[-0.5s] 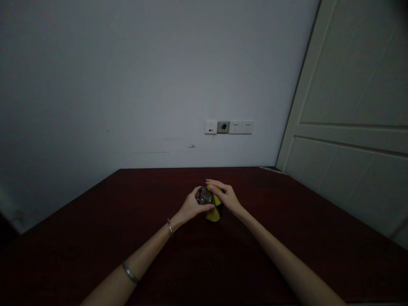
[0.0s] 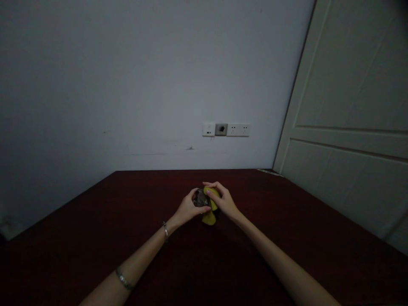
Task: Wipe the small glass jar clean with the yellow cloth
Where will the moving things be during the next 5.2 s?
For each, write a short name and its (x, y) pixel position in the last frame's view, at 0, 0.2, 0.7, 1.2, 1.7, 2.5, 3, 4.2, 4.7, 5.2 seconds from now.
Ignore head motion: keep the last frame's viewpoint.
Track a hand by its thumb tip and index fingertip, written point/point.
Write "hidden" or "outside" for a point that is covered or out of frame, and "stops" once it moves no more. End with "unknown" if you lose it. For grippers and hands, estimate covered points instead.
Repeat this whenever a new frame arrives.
yellow cloth: (212, 205) (212, 202) (209, 197) (206, 199) (205, 201) (213, 200) (209, 197) (213, 202) (212, 200) (208, 198)
left hand: (209, 209)/(203, 190) (210, 209)/(203, 190) (211, 213)/(205, 192) (208, 212)/(203, 191) (208, 212)/(203, 191) (211, 217)/(204, 189) (210, 212)/(202, 189) (210, 203)/(205, 192) (211, 206)/(205, 191) (210, 208)/(206, 193)
right hand: (207, 192)/(207, 189) (207, 192)/(206, 189) (203, 198)/(199, 195) (201, 201)/(197, 198) (200, 204)/(195, 202) (204, 193)/(202, 191) (203, 197)/(201, 194) (207, 192)/(205, 189) (205, 196)/(203, 192) (202, 199)/(198, 197)

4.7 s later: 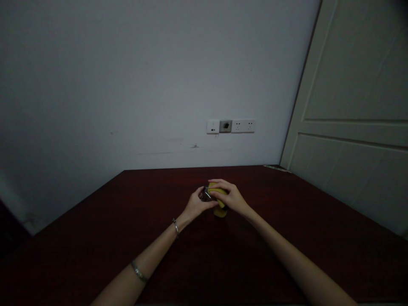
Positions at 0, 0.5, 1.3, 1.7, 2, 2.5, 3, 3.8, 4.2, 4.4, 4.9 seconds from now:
left hand: (218, 203)/(211, 188) (217, 205)/(212, 190) (217, 203)/(211, 188) (217, 201)/(211, 189) (217, 202)/(211, 189) (214, 196)/(211, 189) (213, 199)/(213, 189) (215, 210)/(209, 188) (216, 210)/(209, 187) (218, 210)/(210, 186) (219, 212)/(211, 185)
right hand: (212, 193)/(209, 190) (209, 196)/(205, 194) (212, 197)/(209, 194) (214, 193)/(211, 191) (215, 190)/(212, 187) (212, 201)/(210, 179) (210, 198)/(213, 180) stops

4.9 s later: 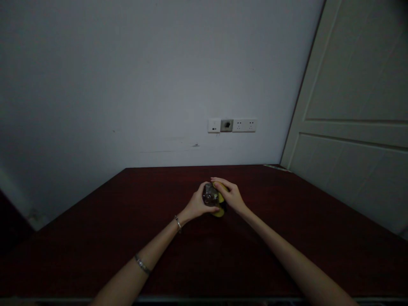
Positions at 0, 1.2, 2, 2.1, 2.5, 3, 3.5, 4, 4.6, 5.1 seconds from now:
right hand: (216, 184)/(211, 181) (209, 198)/(205, 193) (212, 188)/(209, 186) (212, 189)/(209, 187) (214, 186)/(212, 185) (211, 194)/(207, 190) (211, 195)/(208, 191) (213, 189)/(210, 186) stops

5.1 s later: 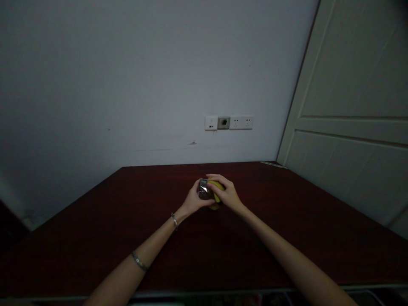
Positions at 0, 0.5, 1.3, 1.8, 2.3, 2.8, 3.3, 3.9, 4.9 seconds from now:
right hand: (210, 185)/(207, 181) (207, 192)/(205, 188) (209, 185)/(207, 184) (209, 187)/(207, 186) (207, 189)/(205, 188) (208, 190)/(205, 188) (207, 191)/(205, 189) (212, 183)/(208, 177) (208, 187)/(211, 174)

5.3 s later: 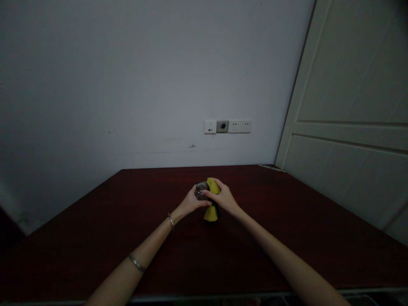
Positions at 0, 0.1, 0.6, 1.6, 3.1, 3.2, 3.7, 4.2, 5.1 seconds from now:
small glass jar: (202, 191) (202, 191) (207, 195) (206, 195) (205, 202) (208, 201) (207, 200) (206, 199) (201, 195)
yellow cloth: (212, 199) (213, 199) (216, 198) (217, 197) (211, 195) (214, 191) (214, 191) (214, 191) (208, 192)
left hand: (210, 204)/(205, 188) (211, 203)/(204, 188) (214, 209)/(208, 185) (215, 209)/(208, 184) (214, 213)/(209, 187) (215, 215)/(210, 189) (216, 215)/(209, 190) (216, 211)/(208, 188) (213, 206)/(206, 186)
right hand: (204, 192)/(207, 180) (205, 192)/(206, 180) (213, 183)/(209, 179) (213, 184)/(208, 180) (207, 196)/(206, 194) (208, 191)/(209, 189) (208, 189)/(208, 187) (209, 191)/(208, 188) (206, 199)/(203, 197)

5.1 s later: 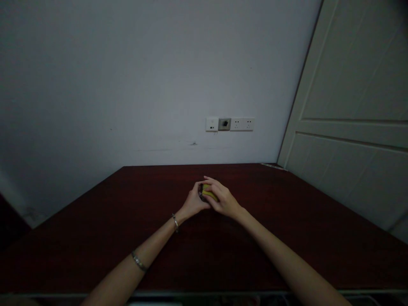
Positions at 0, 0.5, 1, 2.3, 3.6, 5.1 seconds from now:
left hand: (214, 204)/(207, 184) (213, 203)/(205, 184) (214, 200)/(206, 186) (210, 198)/(201, 185) (208, 195)/(208, 188) (217, 207)/(210, 183)
right hand: (206, 197)/(204, 194) (206, 198)/(204, 195) (209, 193)/(210, 190) (208, 190)/(206, 187) (209, 197)/(210, 173) (206, 194)/(202, 188)

